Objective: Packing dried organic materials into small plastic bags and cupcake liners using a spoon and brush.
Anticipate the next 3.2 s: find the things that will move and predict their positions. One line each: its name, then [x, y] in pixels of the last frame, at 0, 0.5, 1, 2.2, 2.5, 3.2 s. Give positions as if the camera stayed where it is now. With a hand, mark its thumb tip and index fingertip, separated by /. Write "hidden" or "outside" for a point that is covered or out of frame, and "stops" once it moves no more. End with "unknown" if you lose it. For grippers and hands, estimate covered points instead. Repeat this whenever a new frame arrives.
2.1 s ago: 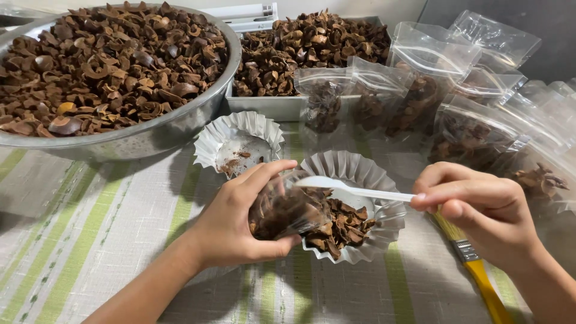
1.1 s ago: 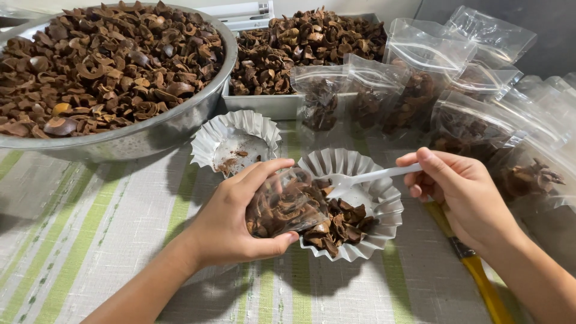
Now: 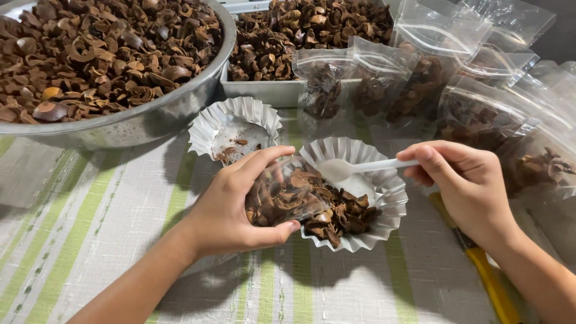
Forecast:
white plastic spoon: [373, 166] [383, 164] [365, 176] [392, 171] [395, 169] [476, 180]
small clear zip bag: [284, 193] [283, 195] [282, 196] [277, 187] [286, 192] [258, 196]
left hand: [294, 231]/[294, 156] [293, 229]/[293, 154] [286, 227]/[293, 158] [286, 216]/[290, 174] [294, 228]/[296, 168] [244, 185]/[273, 162]
right hand: [420, 150]/[403, 157] [431, 138]/[410, 149] [423, 198]/[405, 179] [444, 135]/[425, 151] [446, 134]/[427, 148] outside/[559, 145]

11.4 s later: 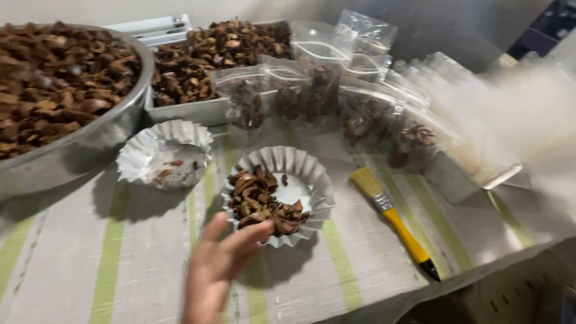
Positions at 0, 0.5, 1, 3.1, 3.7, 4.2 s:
white plastic spoon: hidden [553, 171] hidden hidden [367, 176] hidden
small clear zip bag: hidden hidden hidden hidden [164, 221] [207, 237]
left hand: [227, 287]/[230, 222] [144, 302]/[165, 231] [140, 302]/[168, 239] outside [248, 234]/[231, 148] [273, 219]/[276, 198]

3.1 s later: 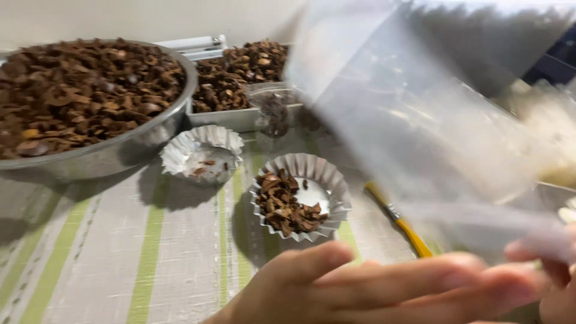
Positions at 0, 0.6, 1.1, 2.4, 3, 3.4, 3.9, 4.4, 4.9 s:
white plastic spoon: hidden [381, 174] hidden [358, 134] [325, 161] [327, 157] [327, 162] [321, 157] [321, 160]
small clear zip bag: hidden [211, 195] [239, 217] [255, 182] [253, 194] [249, 188] stops
left hand: [449, 309]/[454, 270] [279, 210]/[268, 141] [299, 202]/[303, 185] [262, 228]/[252, 142] [257, 236]/[257, 161] [255, 228]/[252, 155] [259, 227]/[253, 160] stops

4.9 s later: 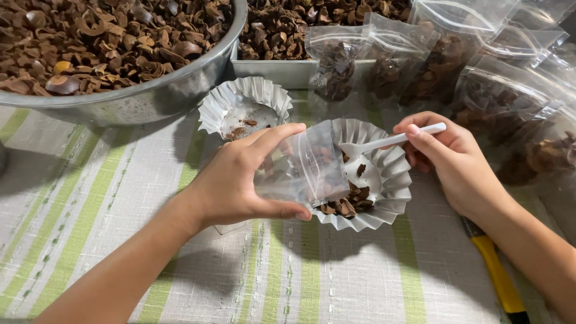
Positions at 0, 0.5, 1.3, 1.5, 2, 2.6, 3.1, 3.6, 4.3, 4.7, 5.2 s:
white plastic spoon: [391, 140] [414, 133] [418, 141] [395, 151] [387, 153] [383, 153] [413, 129] [433, 271] [358, 266] [367, 258] [415, 262]
fluted metal cup of dried pieces: [355, 174] [355, 174] [355, 174] [355, 174] [355, 174] [355, 174] [355, 174] [355, 174] [352, 177] [354, 166] [337, 191]
right hand: [408, 127]/[397, 134] [446, 109]/[432, 118] [440, 117]/[429, 129] [411, 133]/[408, 124] [405, 136]/[392, 141] [403, 137]/[410, 134] [445, 125]/[460, 120] [485, 292]/[455, 276] [363, 281]/[380, 281] [375, 274]/[391, 282] [452, 305]/[454, 300]

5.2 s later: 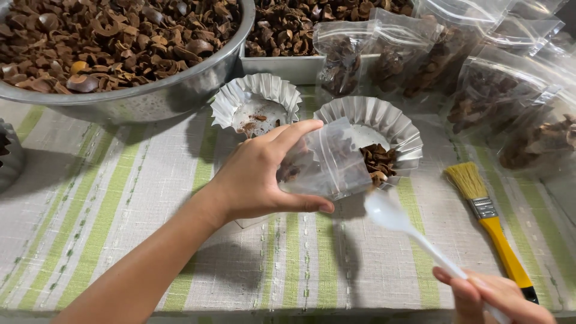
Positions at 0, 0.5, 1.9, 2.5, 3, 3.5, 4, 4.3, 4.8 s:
white plastic spoon: [428, 247] [457, 138] [414, 127] [451, 110] [380, 143] [406, 135] [438, 123] [399, 124] [435, 135]
small clear zip bag: [321, 164] [324, 165] [318, 151] [318, 152] [317, 152] [318, 152] [316, 158] stops
left hand: [323, 214]/[323, 127] [325, 219]/[327, 125] [334, 197]/[314, 113] [333, 199]/[317, 117] [332, 195]/[316, 116] [331, 196]/[316, 115] [330, 205]/[318, 120] stops
right hand: [466, 285]/[466, 280] [484, 149]/[478, 138] [462, 95]/[449, 98] [537, 93]/[520, 85] [416, 129]/[409, 124] [449, 103]/[436, 107] [502, 79]/[482, 87] [474, 108]/[467, 102] [482, 108]/[477, 98]

